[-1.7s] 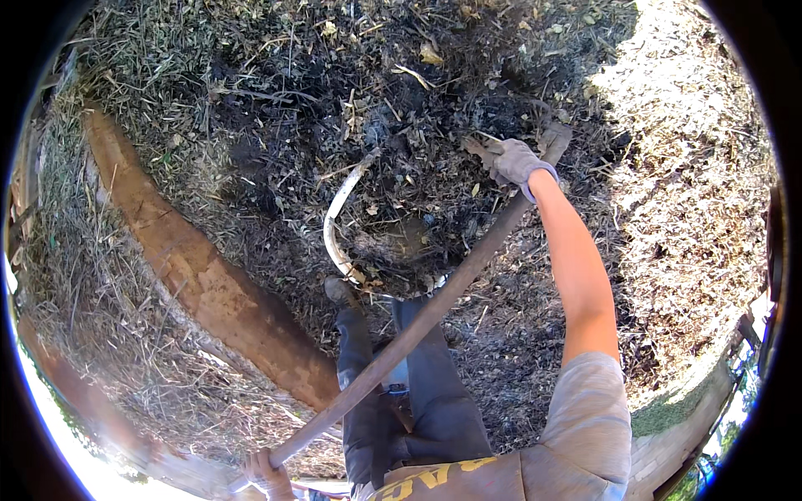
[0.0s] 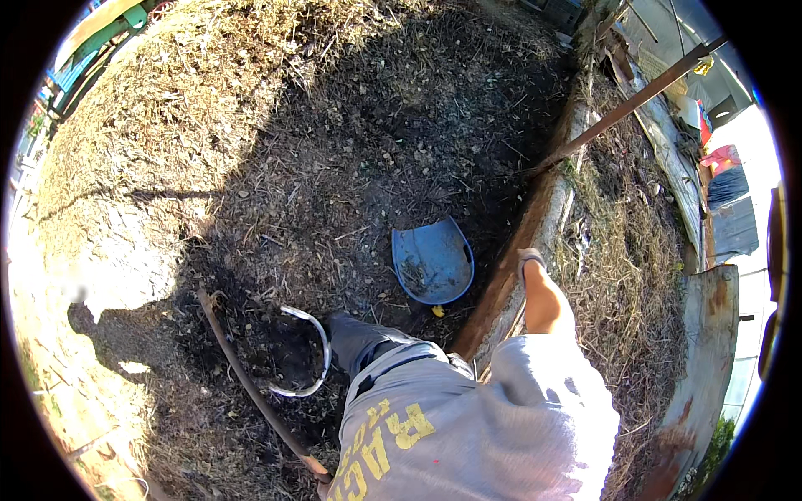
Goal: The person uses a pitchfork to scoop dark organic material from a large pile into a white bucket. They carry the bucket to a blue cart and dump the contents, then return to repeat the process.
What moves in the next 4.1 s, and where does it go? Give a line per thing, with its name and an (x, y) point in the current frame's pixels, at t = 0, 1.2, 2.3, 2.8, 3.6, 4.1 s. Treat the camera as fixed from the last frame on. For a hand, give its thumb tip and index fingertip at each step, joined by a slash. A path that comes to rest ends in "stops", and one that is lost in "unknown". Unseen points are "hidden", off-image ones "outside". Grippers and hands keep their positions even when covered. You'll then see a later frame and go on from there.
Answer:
wooden-handled pitchfork: (252, 390) (265, 407) (377, 456) (350, 463) (237, 296) (244, 299)
left hand: (331, 456)/(321, 460) (394, 452)/(392, 454) (535, 485)/(529, 488) outside (343, 439)/(331, 434) (381, 440)/(380, 438)
right hand: (514, 260)/(521, 256) (258, 393)/(260, 393) (370, 453)/(373, 449) (323, 447)/(328, 447) (283, 319)/(289, 324) (312, 281)/(318, 277)

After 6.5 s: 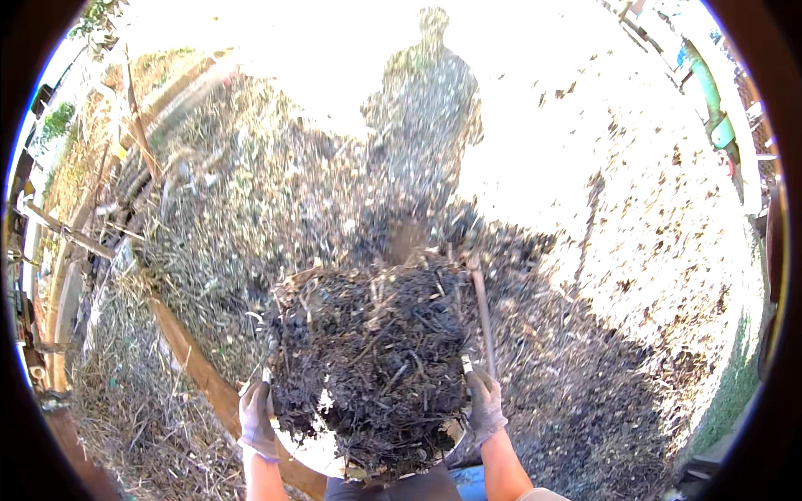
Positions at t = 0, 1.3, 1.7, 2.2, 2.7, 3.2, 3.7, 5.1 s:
white cut-open bucket: (371, 388) outside outside outside outside outside outside (667, 6)
left hand: (263, 380)/(270, 395) outside outside outside outside outside outside outside
right hand: (470, 374)/(465, 374) outside outside outside unknown

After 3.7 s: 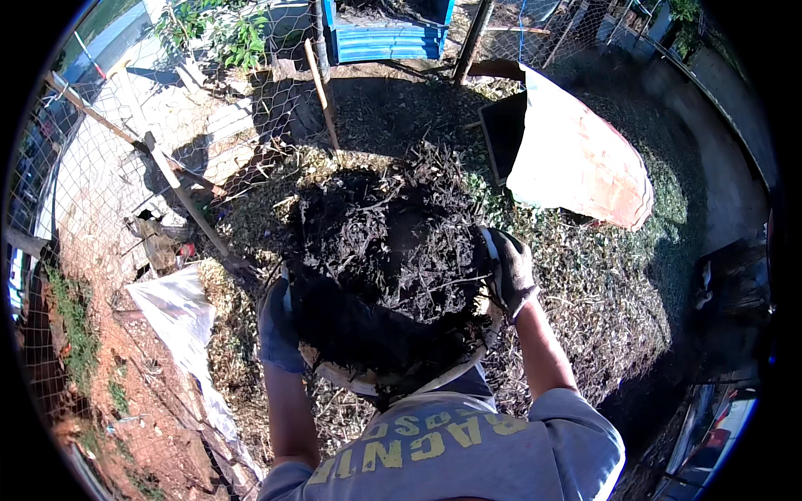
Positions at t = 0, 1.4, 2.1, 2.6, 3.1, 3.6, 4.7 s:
white cut-open bucket: (391, 307) (406, 0) outside outside outside (420, 15) (367, 125)
left hand: (290, 294)/(286, 276) outside outside outside outside outside (456, 78)/(452, 78)
right hand: (490, 251)/(486, 228) outside/(446, 0) outside outside outside (442, 37)/(441, 34) (342, 111)/(332, 112)

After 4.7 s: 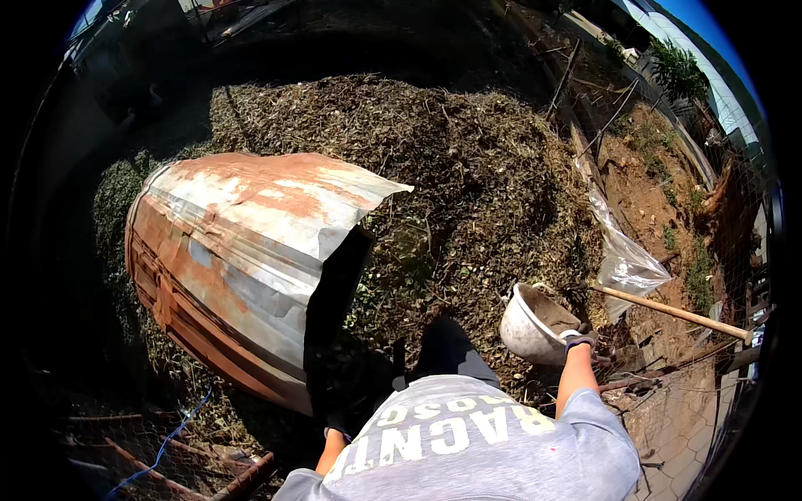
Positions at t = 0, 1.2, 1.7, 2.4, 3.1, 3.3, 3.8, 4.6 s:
white cut-open bucket: (539, 326) (573, 161) (575, 148) (556, 78) (532, 54) (527, 50) (516, 40) (500, 30)
left hand: (347, 409)/(349, 412) (440, 159)/(436, 167) (464, 54)/(460, 57) (461, 59)/(457, 63) (450, 18)/(449, 19) (447, 43)/(445, 45) (457, 39)/(457, 42) (460, 35)/(460, 37)
right hand: (574, 331)/(579, 338) (605, 173)/(607, 174) (587, 152)/(591, 161) (571, 82)/(568, 83) (550, 56)/(548, 55) (545, 58)/(543, 56) (531, 41)/(529, 40) (501, 32)/(501, 33)

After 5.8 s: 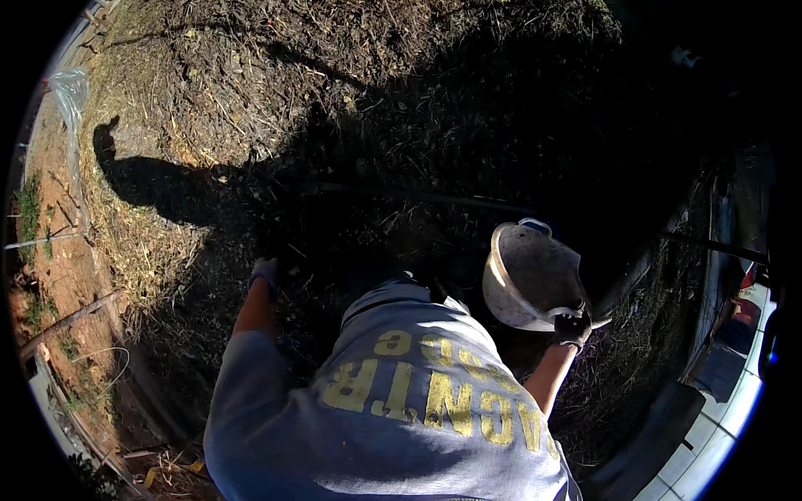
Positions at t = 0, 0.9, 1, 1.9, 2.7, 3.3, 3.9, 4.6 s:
white cut-open bucket: (535, 276) (554, 251) (547, 253) (541, 270) (389, 246) (309, 237) (320, 287) (323, 277)
left hand: (275, 255)/(272, 259) (369, 328)/(368, 325) (374, 326)/(373, 325) (363, 324)/(364, 323) (351, 304)/(347, 279) (327, 304)/(328, 300) (340, 323)/(330, 320) (342, 325)/(330, 324)
right hand: (562, 312)/(564, 310) (602, 253)/(599, 250) (594, 267)/(595, 271) (597, 267)/(595, 263) (457, 226)/(444, 223) (440, 196)/(430, 192) (510, 303)/(509, 299) (500, 263)/(502, 260)

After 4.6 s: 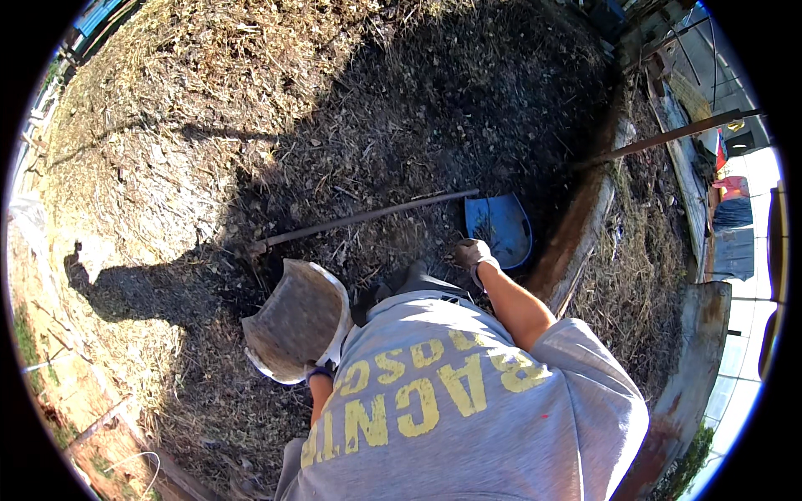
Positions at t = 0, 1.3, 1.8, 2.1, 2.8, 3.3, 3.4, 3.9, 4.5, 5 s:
wooden-handled pitchfork: (363, 217) (353, 113) (334, 183) (338, 205) (369, 187) (377, 169) (372, 173) (385, 160) (442, 182) (523, 255)
white cut-open bucket: (298, 322) (389, 327) (427, 312) (436, 317) (478, 306) (510, 263) (504, 259) (486, 241) (491, 259) (509, 272)
left hand: (330, 362)/(319, 364) (429, 344)/(432, 346) (465, 316)/(466, 321) (479, 326)/(480, 327) (531, 296)/(531, 295) (552, 236)/(554, 240) (548, 242)/(549, 241) (518, 232)/(518, 234) (514, 252)/(510, 255) (571, 239)/(554, 230)
right hand: (455, 253)/(458, 250) (441, 165)/(445, 166) (397, 197)/(394, 188) (401, 200)/(397, 191) (406, 164)/(411, 169) (412, 137)/(416, 141) (413, 138)/(418, 141) (425, 142)/(428, 148) (490, 178)/(492, 185) (517, 234)/(517, 231)

